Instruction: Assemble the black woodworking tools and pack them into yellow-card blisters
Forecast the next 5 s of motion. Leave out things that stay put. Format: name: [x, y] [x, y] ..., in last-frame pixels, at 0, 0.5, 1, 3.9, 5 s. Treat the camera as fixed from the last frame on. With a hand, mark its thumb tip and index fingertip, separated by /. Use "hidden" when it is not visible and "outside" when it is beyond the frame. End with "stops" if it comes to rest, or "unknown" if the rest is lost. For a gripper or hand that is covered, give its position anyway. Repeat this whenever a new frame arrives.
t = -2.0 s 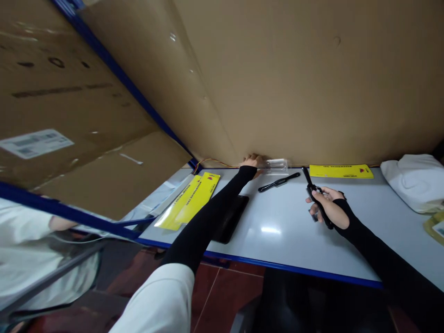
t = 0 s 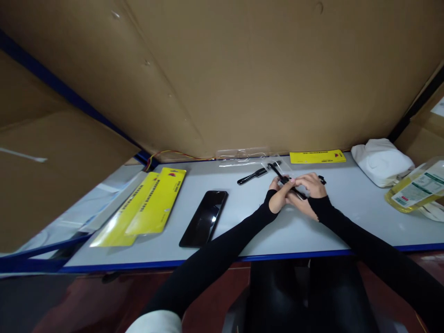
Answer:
black spokeshave tool: [287, 182] [290, 184] [289, 185] [285, 204] [259, 170]
clear plastic blister: [284, 180] [290, 183] [287, 185] [287, 208] [256, 171]
yellow backing card: [317, 157] [317, 157] [317, 157] hidden [344, 146]
left hand: [295, 178]/[286, 176] [297, 181]/[292, 175] [292, 182]/[291, 174] [297, 196]/[295, 195] [258, 162]/[250, 168]
right hand: [291, 191]/[290, 189] [296, 179]/[301, 173] [292, 190]/[293, 173] unknown

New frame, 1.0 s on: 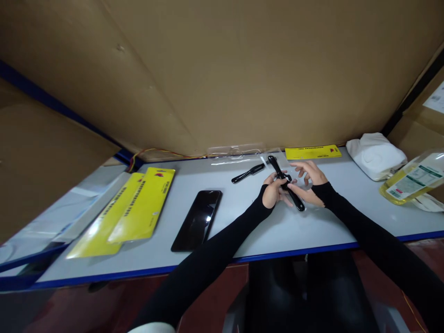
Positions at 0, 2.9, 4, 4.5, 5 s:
black spokeshave tool: [285, 182] [282, 201] [254, 167] [257, 168] hidden
clear plastic blister: [284, 181] [284, 205] [251, 168] [254, 167] [253, 171]
yellow backing card: [313, 153] hidden [344, 140] [300, 155] [269, 166]
left hand: [288, 179]/[287, 171] [295, 193]/[292, 192] [253, 159]/[244, 165] [256, 158]/[248, 164] [262, 162]/[256, 159]

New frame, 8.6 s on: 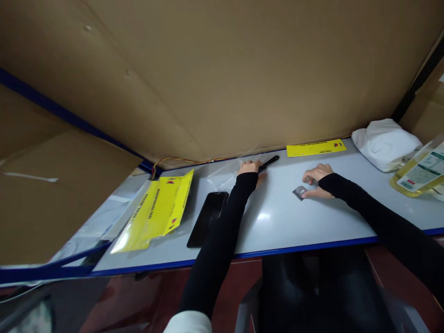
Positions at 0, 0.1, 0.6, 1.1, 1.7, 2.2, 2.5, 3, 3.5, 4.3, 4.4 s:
black spokeshave tool: [259, 167] [260, 168] [256, 163] [276, 167] [293, 174] [290, 174] [289, 175] [286, 175] [289, 178] stops
small gray metal blade: [300, 192] [298, 194] [298, 196] [296, 179] [292, 172] [290, 173] [290, 174] [289, 175] [291, 177] stops
small black cap plate: hidden [318, 171] [318, 171] hidden hidden hidden hidden [316, 171] [312, 172] [314, 182] [314, 182]
left hand: [262, 174]/[260, 166] [260, 173]/[260, 166] [256, 170]/[257, 165] [284, 169]/[277, 168] [296, 174]/[286, 173] [293, 171]/[288, 169] [293, 172]/[285, 171] [290, 173]/[283, 173] [293, 175]/[286, 175] stops
right hand: [301, 195]/[304, 185] [300, 197]/[300, 188] [298, 202]/[297, 193] [293, 176]/[299, 171] [294, 172]/[293, 171] [294, 173]/[292, 171] [298, 170]/[297, 171] [314, 174]/[315, 170] [311, 170]/[312, 170] [318, 173]/[321, 170] [314, 180]/[312, 173]

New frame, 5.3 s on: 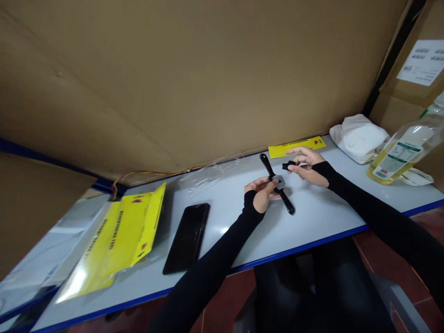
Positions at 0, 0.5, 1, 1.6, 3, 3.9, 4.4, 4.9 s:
small black cap plate: [289, 166] [278, 174] [274, 179] [273, 179] [277, 183] [276, 185] stops
left hand: [282, 179]/[275, 179] [278, 176]/[275, 174] [273, 172]/[270, 175] [275, 171]/[268, 175] [279, 175]/[271, 178] stops
right hand: [285, 169]/[285, 162] [275, 177]/[277, 173] [275, 179]/[275, 176] [275, 178]/[273, 175] [277, 178]/[284, 180] [277, 186]/[277, 185] [278, 184]/[283, 183] [281, 182]/[288, 188]

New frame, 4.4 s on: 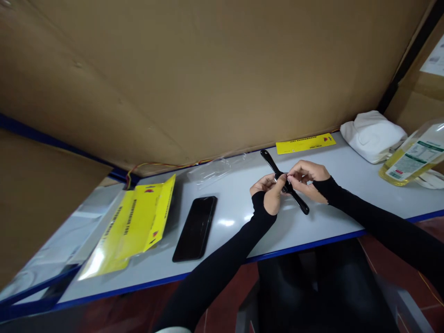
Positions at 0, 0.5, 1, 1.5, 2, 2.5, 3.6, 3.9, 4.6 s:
right hand: [286, 181]/[291, 180] [290, 179]/[297, 186] [289, 184]/[298, 190] [292, 188]/[288, 183] [288, 185]/[299, 188] [297, 185]/[294, 180] [292, 192]/[304, 192] [292, 191]/[295, 192] [291, 194]/[301, 196]

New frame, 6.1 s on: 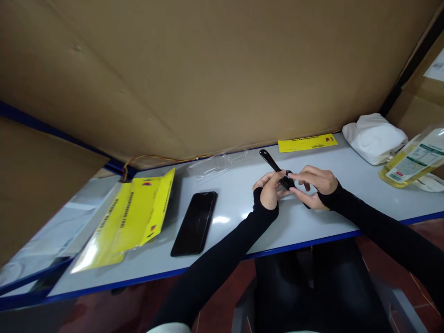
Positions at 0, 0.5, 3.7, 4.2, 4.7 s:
black spokeshave tool: [286, 180] [291, 181] [294, 181] [296, 186] [281, 203]
small black cap plate: [288, 181] [294, 182] [295, 178] [297, 184] [284, 200]
clear plastic blister: [219, 166] [219, 166] [295, 184] [294, 183] [274, 213]
yellow backing card: [307, 142] [307, 142] [307, 142] [317, 140] [324, 138]
left hand: [287, 171]/[282, 176] [295, 174]/[290, 178] [294, 172]/[290, 166] [302, 182]/[294, 175] [293, 206]/[293, 192]
right hand: [294, 188]/[288, 176] [292, 186]/[296, 174] [309, 160]/[306, 155] unknown

